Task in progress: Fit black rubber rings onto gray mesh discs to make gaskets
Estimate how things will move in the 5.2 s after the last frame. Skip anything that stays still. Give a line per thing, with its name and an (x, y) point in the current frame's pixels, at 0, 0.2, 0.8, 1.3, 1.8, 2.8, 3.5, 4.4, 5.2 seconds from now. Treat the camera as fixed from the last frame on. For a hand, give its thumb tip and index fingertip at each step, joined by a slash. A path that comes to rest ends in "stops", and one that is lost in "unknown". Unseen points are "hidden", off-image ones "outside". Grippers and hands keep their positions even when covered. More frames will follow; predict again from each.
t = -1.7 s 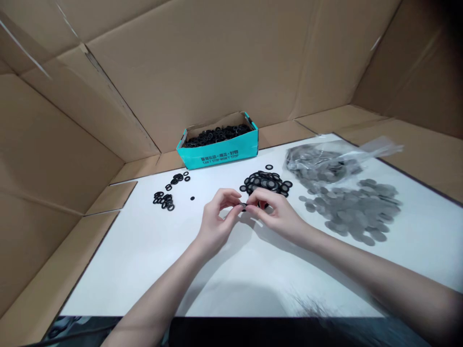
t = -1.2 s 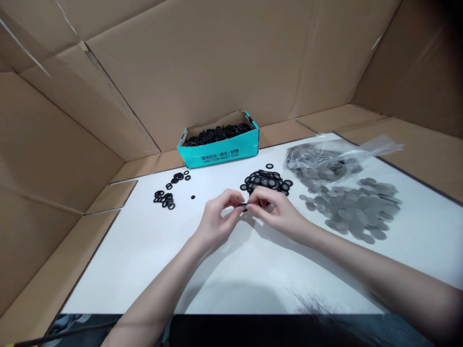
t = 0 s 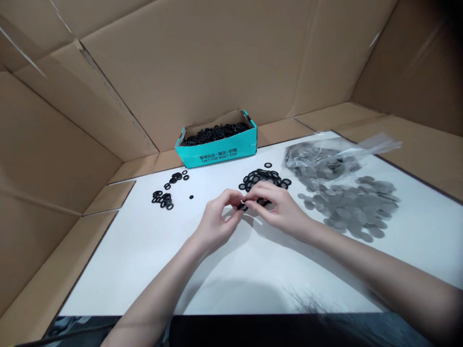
right hand: (248, 201)/(246, 206) (247, 204)/(248, 210) (246, 205)/(252, 212) (247, 204)/(253, 211) (248, 203)/(249, 210) (250, 206)/(255, 211) (247, 206)/(248, 211) (247, 207)/(255, 213) (249, 202)/(251, 210)

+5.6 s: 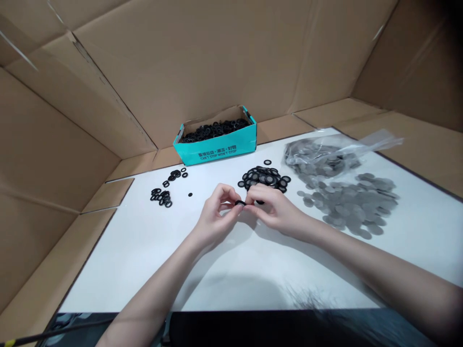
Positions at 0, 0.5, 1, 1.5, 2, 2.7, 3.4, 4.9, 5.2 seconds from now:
left hand: (245, 204)/(234, 201) (243, 204)/(236, 201) (244, 206)/(235, 197) (240, 202)/(234, 194) (242, 202)/(234, 195) (241, 204)/(232, 193) (239, 206)/(230, 198) (246, 210)/(243, 196) (247, 211)/(240, 196)
right hand: (245, 205)/(252, 213) (245, 204)/(255, 212) (247, 201)/(250, 208) (245, 201)/(247, 205) (247, 202)/(250, 206) (245, 205)/(249, 209) (244, 211)/(251, 214) (241, 204)/(247, 209) (244, 202)/(246, 208)

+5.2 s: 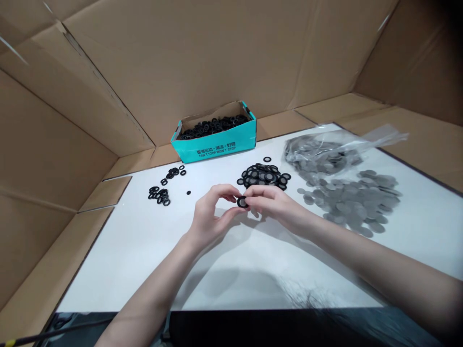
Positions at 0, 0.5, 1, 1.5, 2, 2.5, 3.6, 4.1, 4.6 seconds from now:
left hand: (246, 209)/(238, 194) (249, 211)/(243, 198) (243, 209)/(246, 197) (248, 212)/(250, 200) (243, 204)/(239, 190) (244, 204)/(235, 191) (248, 212)/(247, 193) (237, 206)/(241, 190) (242, 206)/(241, 196)

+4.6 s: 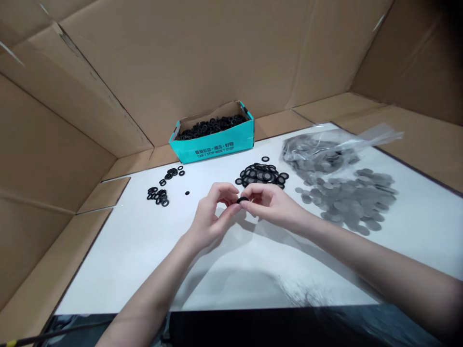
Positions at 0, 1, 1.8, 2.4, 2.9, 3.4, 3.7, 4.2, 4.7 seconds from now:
black rubber ring with mesh disc: (243, 200) (241, 206) (242, 203) (250, 187) (262, 172) (264, 167) (263, 167) (265, 167) hidden
left hand: (240, 205)/(238, 196) (243, 212)/(247, 199) (243, 211)/(246, 196) (233, 204)/(236, 182) (201, 180)/(199, 165) (174, 180)/(184, 174) (170, 185)/(175, 178) (164, 190)/(170, 183) (162, 192)/(170, 182)
right hand: (239, 203)/(241, 205) (236, 209)/(242, 211) (235, 204)/(245, 209) (245, 187)/(249, 189) (262, 173)/(261, 171) (265, 168)/(260, 169) (266, 169)/(260, 170) (267, 168)/(261, 171) (294, 162)/(287, 168)

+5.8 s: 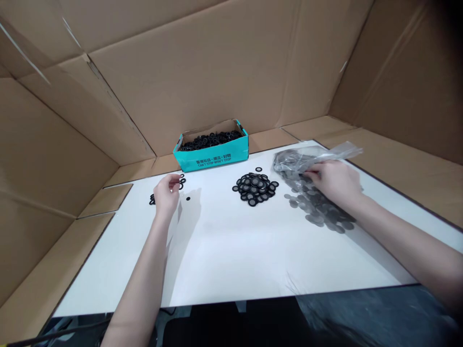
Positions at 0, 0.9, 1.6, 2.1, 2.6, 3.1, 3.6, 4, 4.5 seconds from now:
black rubber ring: (179, 185) (228, 198) (236, 211) stops
gray mesh disc: (303, 174) (232, 199) (236, 209) stops
left hand: (177, 185)/(181, 178) (228, 198)/(224, 189) (238, 205)/(236, 200) (232, 207)/(235, 202) (231, 209)/(236, 210) (231, 208)/(234, 204) (234, 207)/(233, 205) (232, 212)/(233, 208) (235, 212)/(234, 208)
right hand: (308, 172)/(305, 176) (230, 198)/(237, 202) (234, 208)/(244, 215) stops

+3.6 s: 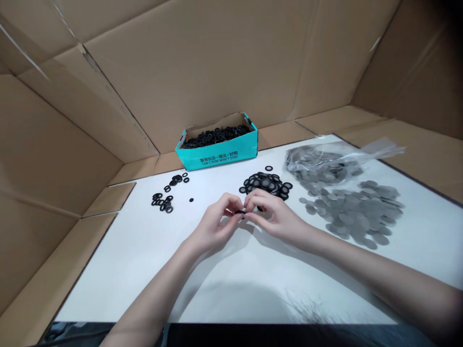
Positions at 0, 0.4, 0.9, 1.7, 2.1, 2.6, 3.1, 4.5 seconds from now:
left hand: (242, 214)/(241, 211) (239, 218)/(240, 214) (243, 218)/(241, 213) (245, 219)/(240, 214) (245, 216)/(239, 213) (243, 220)/(241, 218) (243, 216)/(240, 213) (252, 221)/(253, 208)

